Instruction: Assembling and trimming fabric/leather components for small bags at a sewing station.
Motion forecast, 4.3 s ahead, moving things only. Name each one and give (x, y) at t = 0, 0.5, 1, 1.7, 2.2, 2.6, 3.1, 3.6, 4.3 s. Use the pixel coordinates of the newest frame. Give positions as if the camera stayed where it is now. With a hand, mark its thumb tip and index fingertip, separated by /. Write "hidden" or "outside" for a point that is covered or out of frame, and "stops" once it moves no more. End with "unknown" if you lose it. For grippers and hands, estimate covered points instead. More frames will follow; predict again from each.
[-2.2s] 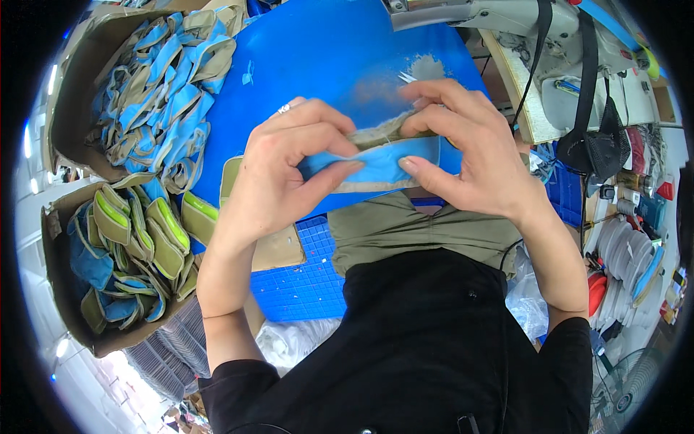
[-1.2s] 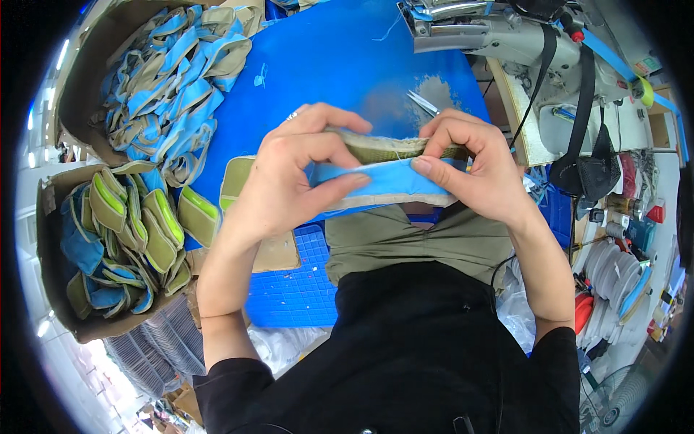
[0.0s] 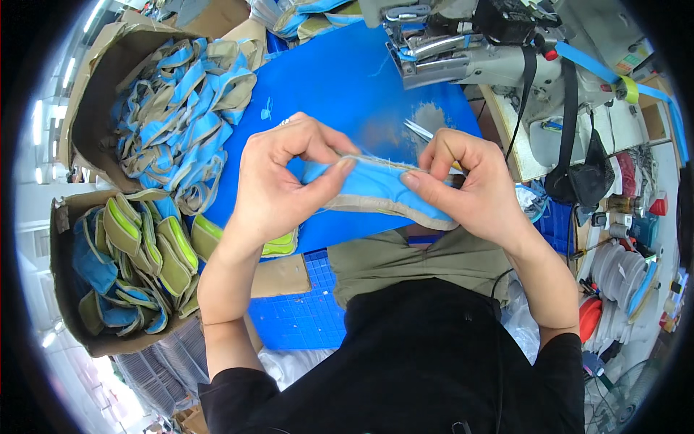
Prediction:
blue and khaki fabric pouch with green mesh panel: (377, 190) (379, 174) (380, 122) (384, 110) (387, 112) (395, 111) (392, 105) (382, 115) (397, 114)
left hand: (348, 165)/(333, 169) (357, 130)/(332, 127) (377, 59)/(382, 36) (368, 2)/outside (389, 190)/(382, 175) (424, 160)/(424, 143) (422, 168)/(420, 160) (395, 201)/(394, 191) (386, 208)/(382, 194)
right hand: (411, 183)/(442, 185) (410, 165)/(413, 166) (415, 91)/(406, 101) (411, 73)/(399, 81) (439, 142)/(428, 126) (434, 132)/(424, 122) (429, 121)/(419, 124) (477, 113)/(442, 101) (504, 116)/(476, 97)

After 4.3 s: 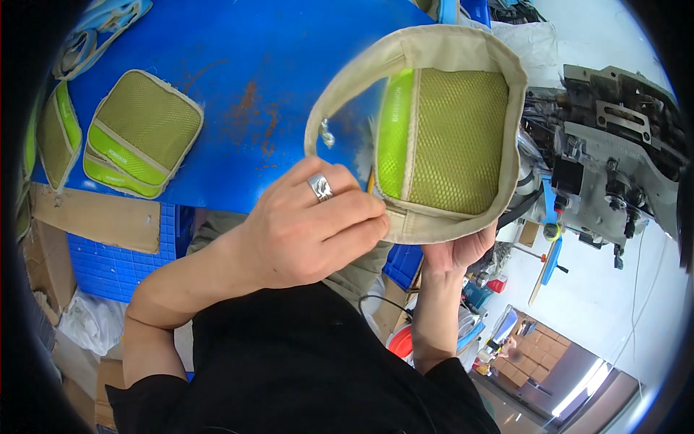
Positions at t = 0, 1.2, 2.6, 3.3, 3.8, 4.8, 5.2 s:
blue and khaki fabric pouch with green mesh panel: (428, 136) (452, 130) (430, 255) (430, 266) (430, 262) (437, 129) (465, 136)
left hand: (365, 232)/(381, 220) (483, 106)/(481, 78) (426, 238)/(436, 233) (406, 233)/(411, 240) (411, 227)/(415, 233) (478, 47)/(490, 41) (484, 54)/(478, 39)
right hand: (494, 207)/(487, 176) (471, 140)/(455, 140) (447, 276)/(450, 272) (448, 275)/(451, 271) (446, 272)/(449, 268) (490, 134)/(468, 127) (486, 164)/(462, 146)

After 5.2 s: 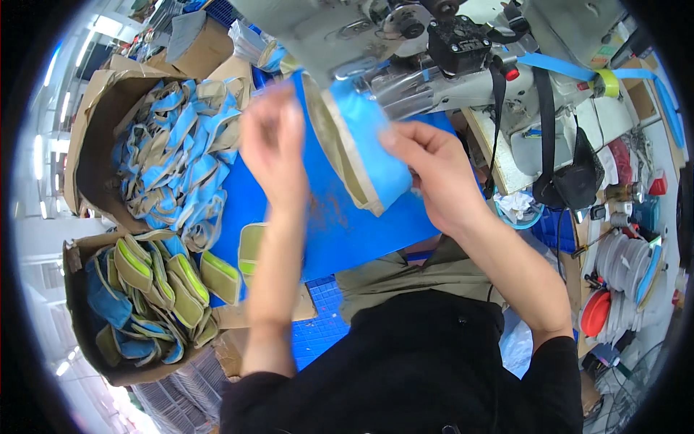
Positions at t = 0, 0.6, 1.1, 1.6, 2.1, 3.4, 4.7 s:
blue and khaki fabric pouch with green mesh panel: (356, 143) (356, 167) (367, 153) (356, 144) (355, 154) (378, 121) (399, 127)
left hand: (302, 107)/(290, 109) (367, 234)/(358, 201) (387, 182)/(385, 168) (399, 205)/(390, 197) (369, 232)/(367, 230) (316, 70)/(315, 74) (336, 63)/(355, 60)
right hand: (387, 139)/(379, 141) (398, 174)/(396, 157) (405, 172)/(398, 165) (398, 154)/(397, 163) (438, 150)/(429, 158) (470, 162)/(445, 139) (497, 167)/(461, 142)

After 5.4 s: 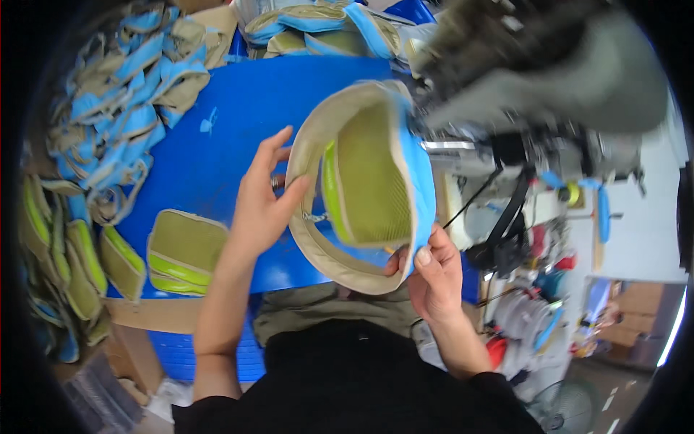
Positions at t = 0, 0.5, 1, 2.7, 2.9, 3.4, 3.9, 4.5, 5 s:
blue and khaki fabric pouch with green mesh panel: (367, 184) (392, 232) (393, 191) (376, 171) (382, 174) (367, 177) (375, 180) (379, 189) (372, 191)
left hand: (312, 181)/(300, 134) (382, 194)/(407, 172) (404, 224)/(416, 209) (393, 197)/(405, 179) (391, 192)/(411, 180) (379, 167)/(384, 130) (375, 199)/(402, 185) (381, 195)/(401, 178) (395, 202)/(392, 167)
right hand: (421, 253)/(406, 235) (379, 313)/(380, 309) (392, 217)/(394, 196) (368, 176)/(385, 171) (380, 174)/(391, 165) (382, 171)/(390, 166) (380, 178)/(385, 166) (394, 200)/(394, 176) (393, 210)/(391, 182)

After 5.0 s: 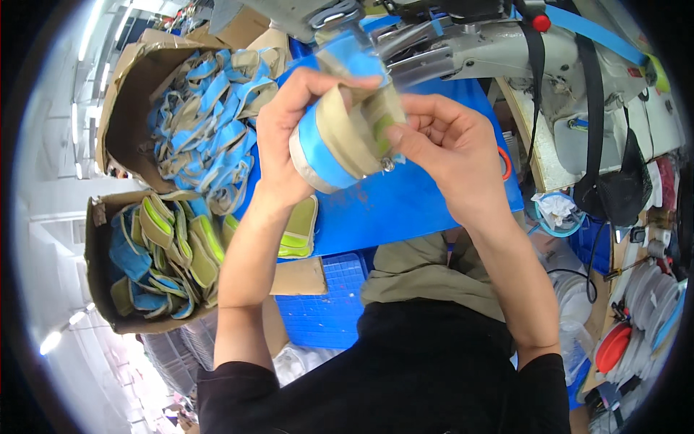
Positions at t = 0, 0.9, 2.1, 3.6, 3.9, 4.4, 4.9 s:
blue and khaki fabric pouch with green mesh panel: (347, 119) (362, 112) (347, 91) (353, 89) (359, 98) (366, 105) (375, 114)
left hand: (367, 122)/(353, 90) (378, 122)/(368, 92) (321, 64)/(326, 31) (348, 69)/(359, 67) (360, 77)/(367, 69) (379, 86)/(371, 66) (388, 79)/(372, 53)
right hand: (389, 134)/(388, 107) (391, 106)/(385, 81) (399, 91)/(396, 75) (377, 107)/(388, 96) (373, 111)/(387, 95) (384, 115)/(392, 95) (388, 108)/(394, 89)

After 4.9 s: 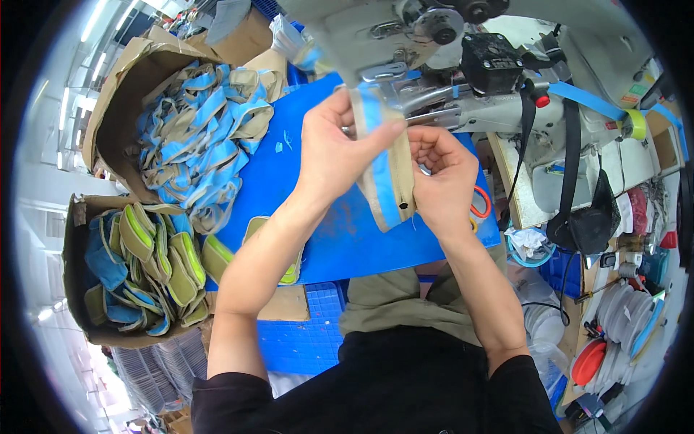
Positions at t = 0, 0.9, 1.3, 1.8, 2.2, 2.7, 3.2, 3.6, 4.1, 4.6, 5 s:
blue and khaki fabric pouch with green mesh panel: (384, 157) (388, 166) (378, 163) (383, 168) (381, 161) (374, 136) (378, 135) (372, 135) (372, 126) (364, 130) (363, 127)
left hand: (401, 127)/(388, 100) (416, 122)/(385, 90) (393, 167)/(387, 144) (399, 173)/(404, 160) (421, 174)/(419, 165) (405, 137)/(404, 131) (392, 144)/(393, 128) (398, 151)/(399, 137) (398, 131)/(397, 119) (367, 117)/(379, 114) (357, 124)/(374, 123)
right hand: (394, 152)/(402, 136) (417, 162)/(410, 145) (417, 197)/(416, 180) (418, 200)/(419, 187) (420, 206)/(424, 197) (407, 159)/(410, 145) (405, 166)/(409, 147) (406, 173)/(410, 157) (398, 141)/(403, 130) (390, 154)/(400, 144) (386, 156)/(393, 148)

